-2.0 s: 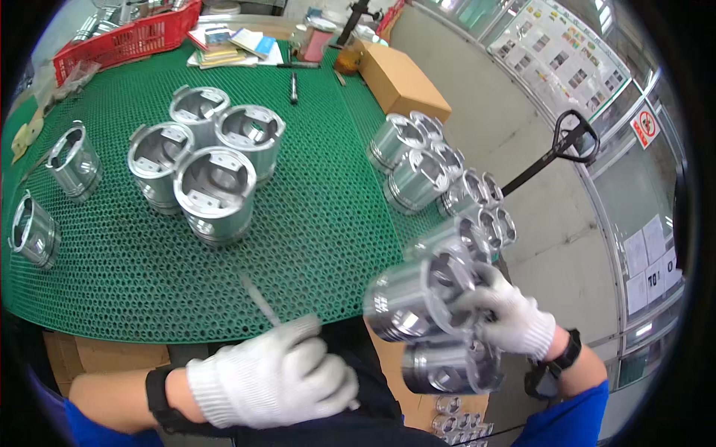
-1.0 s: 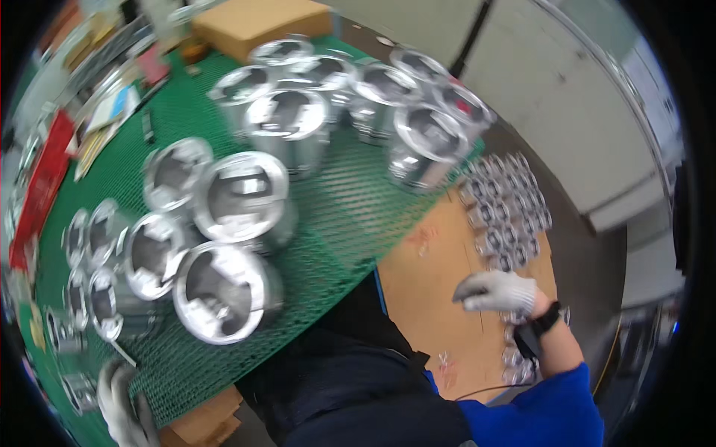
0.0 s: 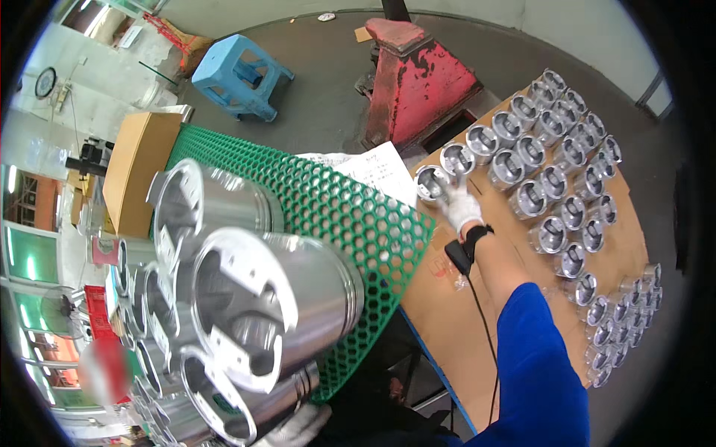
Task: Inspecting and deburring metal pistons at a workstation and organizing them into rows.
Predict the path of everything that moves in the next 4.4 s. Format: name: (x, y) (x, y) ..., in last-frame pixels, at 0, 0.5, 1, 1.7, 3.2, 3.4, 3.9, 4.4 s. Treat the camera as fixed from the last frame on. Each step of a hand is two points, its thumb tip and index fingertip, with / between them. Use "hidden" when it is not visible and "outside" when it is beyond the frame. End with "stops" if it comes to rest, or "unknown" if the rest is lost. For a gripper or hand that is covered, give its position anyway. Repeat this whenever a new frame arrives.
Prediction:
pair of metal pistons: (444, 171) (444, 176) (465, 324) outside outside stops
slim metal deburring tool: outside outside outside outside outside outside (192, 444) outside
left hand: (305, 429)/(329, 411) (292, 445)/(314, 426) (327, 418)/(334, 395) outside outside outside outside outside
right hand: (440, 202)/(440, 180) (435, 179)/(436, 169) (465, 313)/(465, 293) outside outside outside outside/(197, 440) outside

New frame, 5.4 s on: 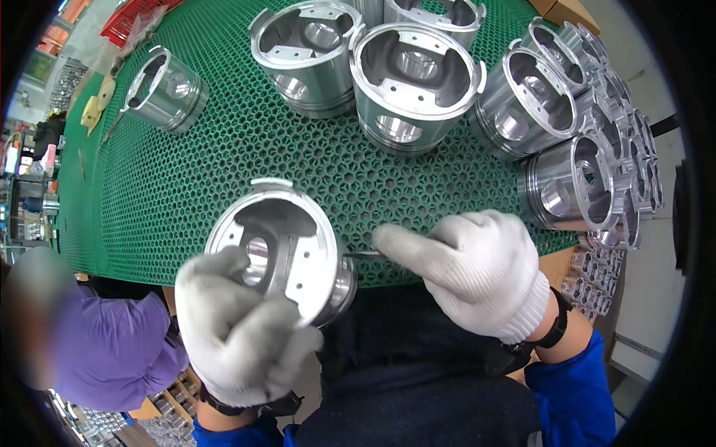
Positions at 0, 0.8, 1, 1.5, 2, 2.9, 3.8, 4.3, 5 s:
slim metal deburring tool: (414, 257) (470, 248) (472, 244) (486, 254) (512, 258) (454, 282) (461, 219) (490, 284) (476, 266)
shiny metal piston: (282, 255) (255, 256) (254, 255) (103, 204) (102, 197) stops
shiny metal piston: (414, 87) (414, 87) (414, 87) (414, 87) (396, 112) (331, 268) (325, 189) (313, 226) (406, 255)
left hand: (325, 332)/(291, 306) (249, 306)/(227, 293) (252, 306)/(227, 290) (94, 202)/(84, 196) (335, 164)/(348, 142) (374, 343)/(362, 329) (333, 260)/(320, 232) (210, 227)/(197, 180) (396, 246)/(427, 196)
right hand: (426, 265)/(385, 236) (469, 253)/(436, 234) (473, 247)/(443, 231) (477, 252)/(438, 231) (507, 261)/(479, 229) (449, 287)/(415, 261) (463, 226)/(435, 196) (488, 284)/(455, 274) (452, 272)/(451, 268)

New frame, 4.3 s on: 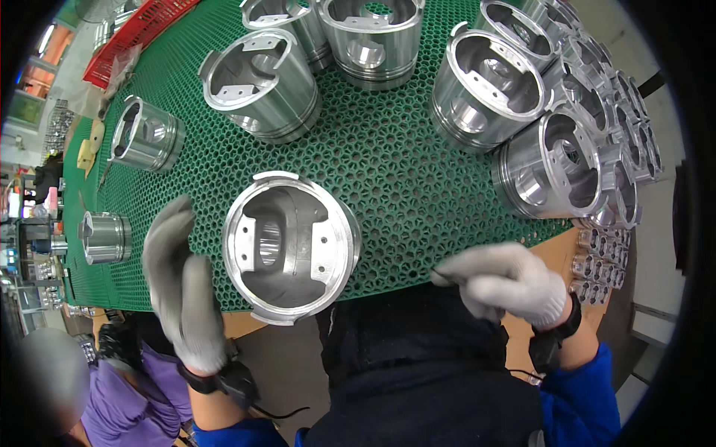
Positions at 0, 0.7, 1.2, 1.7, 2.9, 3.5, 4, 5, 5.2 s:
slim metal deburring tool: (472, 288) (451, 271) (453, 299) (497, 297) (497, 269) (504, 268) (506, 259) (518, 271) (471, 273)
shiny metal piston: (291, 247) (380, 269) (376, 236) (306, 223) (413, 231) (149, 209) (120, 179) stops
shiny metal piston: (262, 86) (262, 86) (262, 86) (262, 86) (262, 86) (262, 86) (262, 86) (256, 204) (273, 249)
left hand: (198, 256)/(184, 216) (369, 259)/(392, 209) (353, 199)/(381, 168) (308, 278)/(227, 219) (391, 208)/(410, 185) (127, 229)/(109, 222) (164, 189)/(147, 176) (251, 233)/(235, 226) (270, 268)/(251, 257)
right hand: (469, 289)/(440, 280) (428, 280)/(431, 275) (437, 312)/(468, 295) (507, 278)/(458, 262) (443, 297)/(471, 282) (486, 268)/(473, 272) (495, 259)/(473, 263) (515, 239)/(479, 224) (461, 270)/(422, 241)

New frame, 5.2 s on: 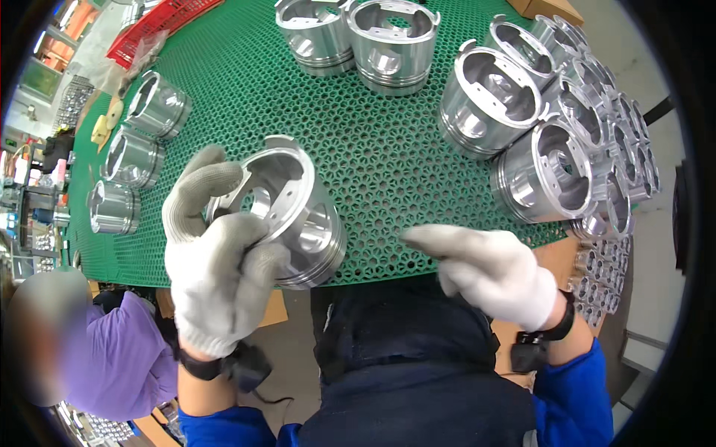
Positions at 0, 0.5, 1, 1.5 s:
slim metal deburring tool: (459, 259) (407, 250) (444, 267) (433, 218)
shiny metal piston: (280, 215) (294, 233) (283, 217) (320, 188)
left hand: (273, 239)/(258, 227) (326, 302)/(303, 287) (322, 295)/(279, 277) (340, 255)/(313, 230)
right hand: (449, 257)/(413, 226) (403, 257)/(374, 231) (443, 265)/(406, 249) (440, 225)/(410, 198)

